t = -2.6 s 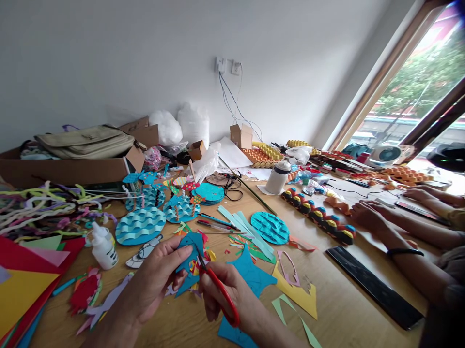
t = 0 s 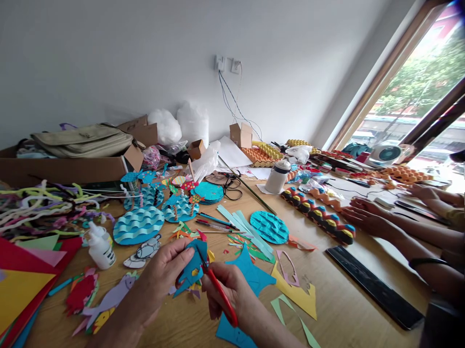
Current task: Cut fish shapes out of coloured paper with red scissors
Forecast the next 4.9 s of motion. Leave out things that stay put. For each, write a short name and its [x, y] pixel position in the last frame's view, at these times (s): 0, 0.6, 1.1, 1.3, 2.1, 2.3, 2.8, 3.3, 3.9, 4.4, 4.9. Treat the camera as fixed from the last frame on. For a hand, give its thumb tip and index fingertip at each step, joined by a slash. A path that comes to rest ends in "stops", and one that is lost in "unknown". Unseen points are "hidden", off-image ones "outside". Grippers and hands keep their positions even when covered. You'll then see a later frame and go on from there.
red-handled scissors: [214, 278] [215, 280] [215, 280] [215, 279] [216, 278] [216, 278] [217, 281] [219, 260] [224, 256] [224, 270] [226, 263]
small blue paper fish: [193, 263] [193, 265] [194, 266] [194, 266] [193, 268] [194, 269] [193, 268] [191, 269] [198, 270] [200, 272] [205, 276]
left hand: [199, 247]/[200, 257] [198, 250]/[198, 260] [201, 252]/[203, 263] [201, 252]/[203, 265] [203, 250]/[202, 267] [202, 252]/[202, 266] [200, 250]/[197, 260] [200, 249]/[196, 255] [210, 254]/[206, 256] [209, 258]/[208, 263] [217, 268]/[212, 278]
right hand: [197, 274]/[204, 293] [199, 277]/[207, 295] [201, 276]/[206, 295] [200, 277]/[207, 296] [203, 272]/[205, 292] [203, 273]/[206, 292] [200, 276]/[206, 294] [199, 271]/[209, 262] [206, 263]/[215, 256] [210, 263]/[217, 273] [210, 278]/[215, 264]

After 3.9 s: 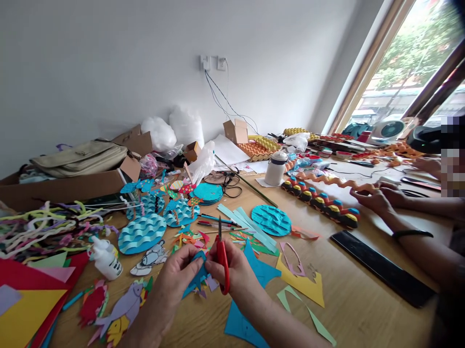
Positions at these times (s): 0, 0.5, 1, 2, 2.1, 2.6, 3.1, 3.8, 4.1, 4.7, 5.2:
red-handled scissors: [222, 255] [223, 269] [224, 262] [223, 273] [219, 275] [218, 282] stops
small blue paper fish: [197, 272] [200, 273] [204, 277] [194, 267] [191, 265] [192, 262] [195, 260] [195, 260] [194, 260] [193, 262] [190, 262]
left hand: [208, 255]/[205, 257] [207, 259]/[207, 264] [216, 268]/[212, 278] [205, 258]/[203, 264] [201, 254]/[200, 259] [203, 249]/[203, 252] [208, 249]/[205, 253] [208, 249]/[206, 251] [207, 250]/[204, 254] [205, 251]/[204, 255] [205, 253]/[203, 259]
right hand: [204, 264]/[213, 256] [208, 264]/[217, 272] [208, 279]/[215, 264] [209, 267]/[215, 276] [207, 272]/[212, 283] [202, 275]/[211, 288] [202, 270]/[212, 287] [202, 270]/[214, 287] [203, 270]/[214, 288] [203, 271]/[214, 290] [201, 275]/[212, 291]

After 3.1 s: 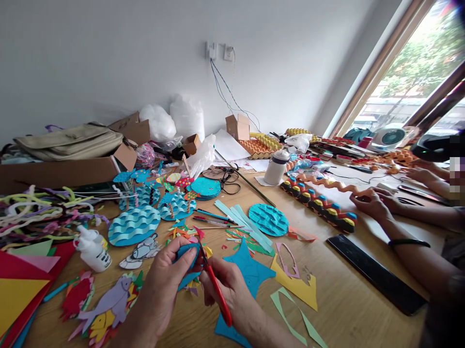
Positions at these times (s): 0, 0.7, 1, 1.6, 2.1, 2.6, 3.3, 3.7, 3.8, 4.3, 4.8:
red-handled scissors: [214, 280] [213, 279] [213, 279] [212, 280] [211, 281] [208, 283] [212, 280] [217, 265] [216, 266] [228, 257] [223, 260]
small blue paper fish: [189, 258] [188, 258] [188, 258] [186, 260] [183, 260] [180, 262] [179, 265] [190, 272] [194, 273] [203, 266] [196, 265]
left hand: [203, 247]/[200, 251] [203, 247]/[200, 249] [202, 248]/[199, 253] [199, 250]/[198, 253] [200, 251]/[197, 257] [194, 254]/[192, 260] [189, 254]/[189, 257] [201, 258]/[197, 261] [204, 259]/[199, 264] [197, 251]/[200, 261] [202, 258]/[202, 265]
right hand: [195, 269]/[205, 287] [195, 269]/[207, 286] [197, 269]/[207, 287] [196, 271]/[206, 289] [194, 274]/[205, 290] [193, 281]/[201, 293] [193, 271]/[203, 284] [199, 276]/[206, 265] [199, 278]/[208, 265] [209, 260]/[217, 256] [206, 265]/[214, 257]

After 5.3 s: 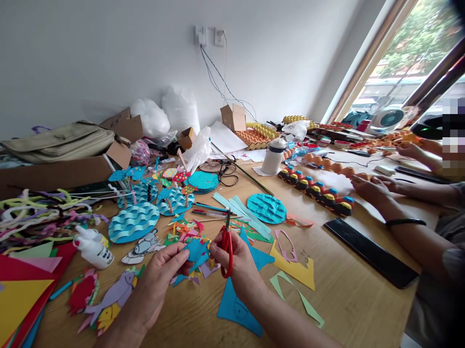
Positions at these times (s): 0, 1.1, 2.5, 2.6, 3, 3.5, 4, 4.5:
red-handled scissors: [227, 243] [219, 251] [219, 254] [218, 255] [219, 251] [227, 247] [211, 274] [215, 260]
small blue paper fish: [197, 253] [195, 253] [196, 272] [198, 272] [194, 260] [195, 253] [166, 237] [176, 249]
left hand: [193, 250]/[193, 258] [182, 238]/[188, 249] [197, 268]/[195, 271] [199, 267]/[197, 270] [204, 259]/[201, 264] [210, 256]/[206, 253] [184, 238]/[183, 239] [193, 249]/[192, 255]
right hand: [209, 245]/[217, 244] [203, 262]/[209, 250] [200, 266]/[209, 255] [200, 267]/[209, 256] [202, 263]/[211, 252] [207, 252]/[214, 247] [193, 270]/[205, 283] [195, 268]/[205, 267]

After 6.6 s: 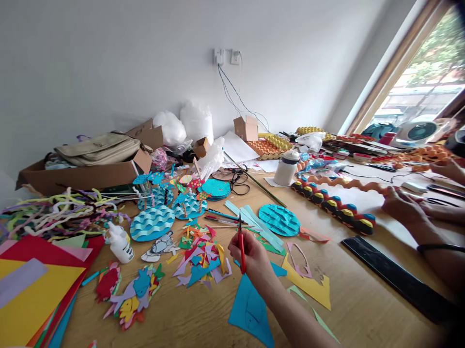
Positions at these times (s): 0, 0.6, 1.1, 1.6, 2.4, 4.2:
red-handled scissors: [241, 244] [260, 249] [255, 243] [251, 239] [255, 245] [257, 329]
pointed blue paper piece with fish outline: [275, 271] [275, 271] [275, 271] [275, 271] [275, 271] outside
right hand: [228, 244]/[233, 246] [265, 258]/[261, 252] [258, 252]/[256, 241] [254, 248]/[254, 240] [256, 251]/[256, 243] [247, 346]/[243, 336]

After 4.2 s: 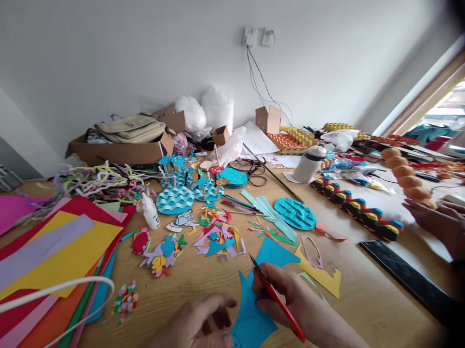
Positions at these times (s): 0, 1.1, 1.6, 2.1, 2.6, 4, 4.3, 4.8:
red-handled scissors: [273, 294] [252, 210] [242, 214] [226, 229] [214, 235] [251, 208] [237, 217] [229, 224]
pointed blue paper piece with fish outline: [251, 311] [213, 228] [204, 212] [175, 194] [169, 198] [209, 219] [200, 204] [200, 209]
left hand: [234, 326]/[239, 307] [218, 218]/[216, 225] [220, 213]/[220, 222] [197, 207]/[197, 196] [188, 191]/[192, 203] [217, 210]/[214, 202] [203, 210]/[205, 196] [195, 220]/[202, 201]
right hand: [263, 305]/[260, 297] [235, 215]/[241, 213] [227, 220]/[231, 213] [212, 215]/[218, 229] [196, 227]/[204, 240] [232, 213]/[238, 208] [225, 206]/[226, 221] [214, 213]/[218, 228]

